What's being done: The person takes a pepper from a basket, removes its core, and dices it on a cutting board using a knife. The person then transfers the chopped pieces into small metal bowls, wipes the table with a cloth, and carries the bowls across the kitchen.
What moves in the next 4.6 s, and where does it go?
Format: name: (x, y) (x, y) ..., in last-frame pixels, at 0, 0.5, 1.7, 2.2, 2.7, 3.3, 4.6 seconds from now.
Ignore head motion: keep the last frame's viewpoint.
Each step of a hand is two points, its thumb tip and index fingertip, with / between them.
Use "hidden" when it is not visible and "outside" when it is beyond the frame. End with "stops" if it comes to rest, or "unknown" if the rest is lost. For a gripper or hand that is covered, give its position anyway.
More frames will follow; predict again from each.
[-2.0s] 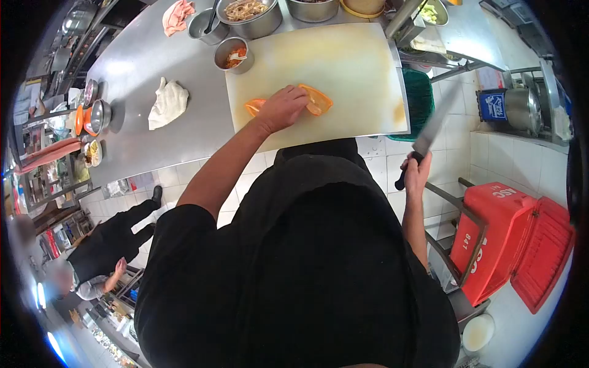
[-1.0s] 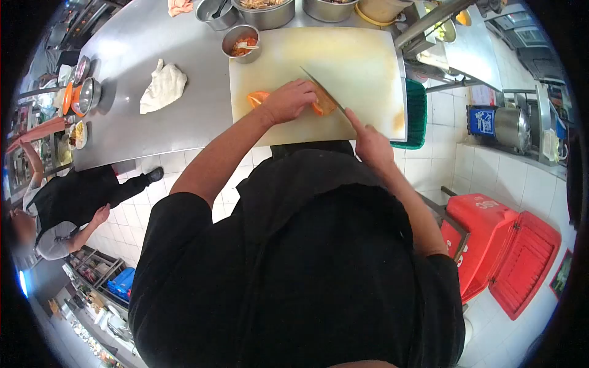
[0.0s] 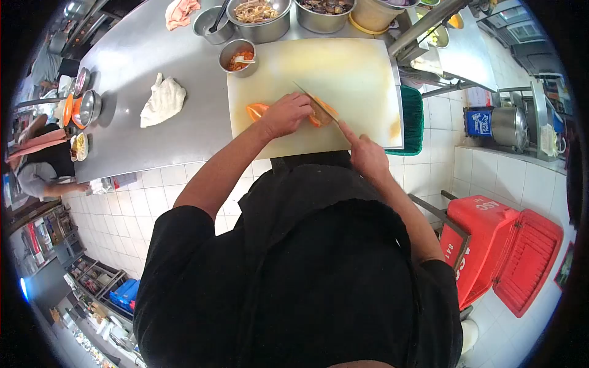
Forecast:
black-handled chef's knife: (326, 110) (329, 115) (320, 116) (319, 120) (318, 119) (312, 118) (319, 120)
left hand: (301, 116)/(306, 114) (301, 119)/(306, 115) (299, 120)/(306, 118) (297, 122)/(304, 119) (298, 119)/(304, 116) (298, 120)/(301, 117) (260, 131)/(263, 123)
right hand: (358, 148)/(343, 122) (360, 155)/(343, 125) (348, 155)/(333, 126) (347, 163)/(333, 135) (347, 161)/(332, 129) (338, 160)/(326, 129) (341, 154)/(335, 128)

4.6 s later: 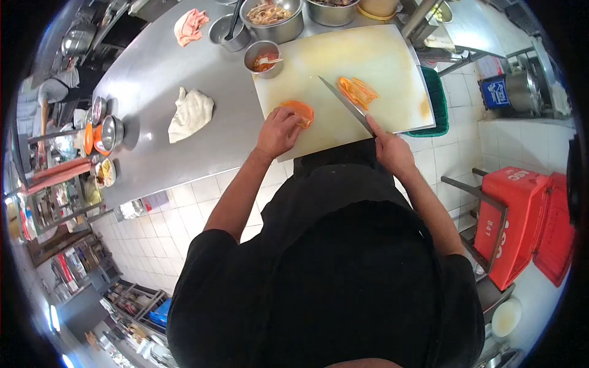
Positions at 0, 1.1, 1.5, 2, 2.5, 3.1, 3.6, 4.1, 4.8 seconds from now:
black-handled chef's knife: (353, 109) (343, 107) (343, 109) (336, 105) (335, 109) (336, 111) (334, 114) (329, 110) (345, 106)
orange bell pepper piece: (298, 112) (333, 108) (333, 108) (333, 106) (333, 106) (332, 105) (333, 106) (333, 106) (343, 100)
left hand: (298, 127)/(299, 119) (317, 118)/(324, 113) (317, 117)/(322, 114) (320, 116)/(324, 113) (317, 118)/(322, 114) (317, 118)/(325, 114) (316, 120)/(321, 117) (318, 118)/(322, 116) (332, 110)/(335, 107)
right hand: (380, 139)/(370, 114) (379, 141)/(361, 116) (382, 144)/(361, 118) (373, 138)/(354, 112) (372, 141)/(352, 114) (370, 146)/(350, 117) (367, 151)/(349, 124) (362, 147)/(344, 119) (373, 141)/(362, 114)

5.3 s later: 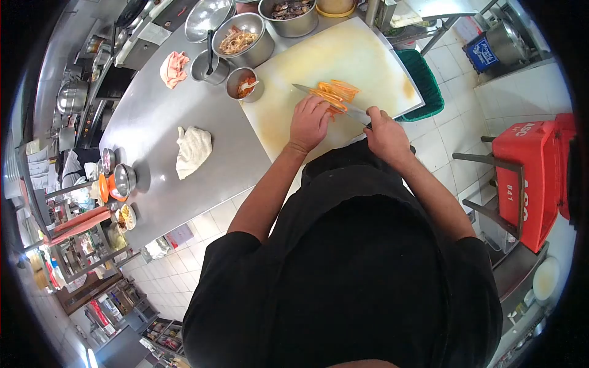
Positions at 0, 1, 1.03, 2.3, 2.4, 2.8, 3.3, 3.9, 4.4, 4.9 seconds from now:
black-handled chef's knife: (342, 106) (306, 130) (299, 141) (382, 93) (387, 90) (412, 101) (417, 91) (375, 96) (368, 93) (382, 88)
orange bell pepper piece: (339, 91) (339, 91) (339, 91) (339, 91) (339, 91) (337, 97) (347, 90) (345, 96) (342, 93) (331, 110)
white cloth: (193, 151) (193, 151) (193, 151) (230, 168) (218, 172) (224, 169) stops
left hand: (328, 114)/(327, 105) (226, 135)/(216, 128) (220, 136)/(208, 129) (242, 168)/(221, 156) (260, 155)/(241, 135) (327, 116)/(335, 86) (350, 101)/(347, 81) (352, 107)/(335, 87) (350, 99)/(333, 87) (258, 91)/(255, 98)
right hand: (368, 130)/(373, 116) (343, 149)/(330, 133) (339, 153)/(325, 137) (407, 116)/(401, 97) (410, 116)/(405, 97) (426, 134)/(422, 116) (428, 129)/(425, 111) (391, 120)/(384, 103) (387, 117)/(378, 101) (400, 118)/(395, 101)

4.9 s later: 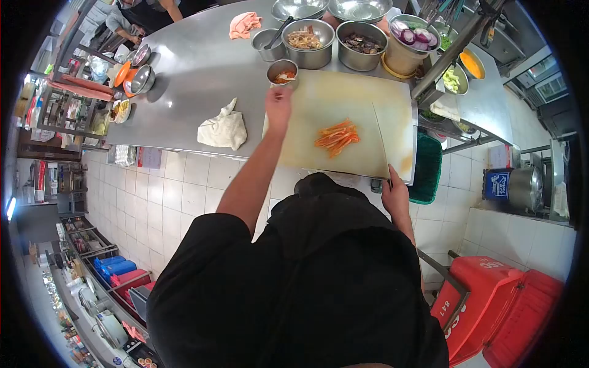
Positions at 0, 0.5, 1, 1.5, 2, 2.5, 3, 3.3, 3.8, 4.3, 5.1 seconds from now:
black-handled chef's knife: (384, 147) (375, 135) (356, 124) stops
white cloth: (223, 128) (223, 128) (223, 128) (227, 127) (293, 131) (343, 103) (323, 68) (322, 70) (300, 61) (270, 148) (220, 125)
small metal bowl of diced pepper: (283, 75) (291, 81) (299, 90) (299, 90) (299, 90) (301, 92) (297, 70) (291, 75) (289, 90) (227, 117) (168, 144)
white plastic spoon: (287, 78) (297, 85) (307, 92) (363, 80) (382, 96) stops
left hand: (290, 87)/(285, 91) (283, 87)/(282, 88) (283, 98)/(284, 104) (238, 126)/(228, 121) (291, 124)/(293, 121) (292, 88)/(287, 95) (286, 74)/(284, 82) (273, 73)/(266, 86) (275, 85)/(269, 93) (215, 115)/(213, 127) (158, 149)/(159, 163)
right hand: (384, 182)/(389, 166) (386, 162)/(390, 149) (316, 96)/(313, 89) (375, 94)/(374, 88) (292, 135)/(297, 112) (347, 106)/(356, 90) (322, 78)/(330, 57) (313, 56)/(306, 49) (299, 57)/(298, 53) (265, 129)/(261, 126) (231, 134)/(219, 119)

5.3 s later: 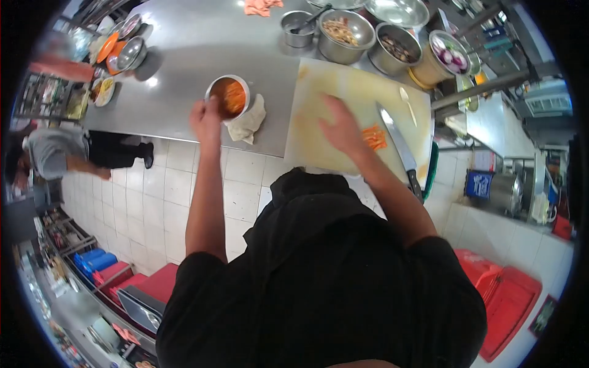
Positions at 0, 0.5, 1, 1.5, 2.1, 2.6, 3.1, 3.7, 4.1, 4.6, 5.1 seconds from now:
black-handled chef's knife: (399, 145) (403, 146) (410, 154) (412, 152) (406, 150) (411, 159) (407, 156) (408, 155) (411, 150) (408, 153) (397, 147)
orange bell pepper piece: (373, 138) (373, 138) (383, 141) stops
small metal bowl of diced pepper: (228, 98) (321, 70) (327, 71) stops
left hand: (213, 97)/(208, 116) (309, 62)/(301, 71) (376, 154)/(377, 134) (375, 152)/(378, 136) (381, 150)/(379, 136) (378, 139)/(378, 135) (378, 138)/(378, 134) stops
right hand: (318, 121)/(322, 95) (409, 185)/(414, 167) (407, 180)/(409, 170) (407, 180)/(409, 158) (403, 174)/(406, 151) (413, 197)/(409, 169) (408, 193)/(404, 166) (408, 191)/(406, 161) (408, 186)/(408, 155) (408, 189)/(406, 159) (399, 182)/(396, 154)

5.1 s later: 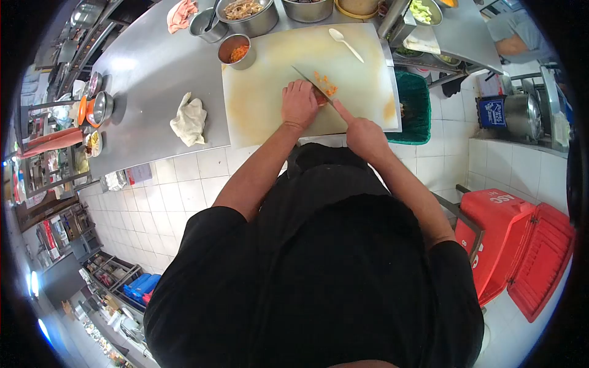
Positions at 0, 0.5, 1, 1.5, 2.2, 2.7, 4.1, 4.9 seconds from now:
black-handled chef's knife: (322, 94) (326, 95) (319, 96) (320, 91) (314, 98) (316, 105) (314, 107) (309, 106)
left hand: (312, 92)/(309, 88) (307, 90)/(307, 87) (308, 93)/(307, 90) (310, 95)/(306, 91) (310, 102)/(307, 95) (307, 102)/(305, 96) (300, 103)/(300, 99) (298, 105)/(297, 101)
right hand: (355, 131)/(338, 101) (358, 134)/(341, 103) (350, 133)/(333, 101) (347, 127)/(335, 95) (344, 135)/(329, 105) (348, 143)/(333, 112) (348, 144)/(332, 114) (337, 140)/(323, 110)

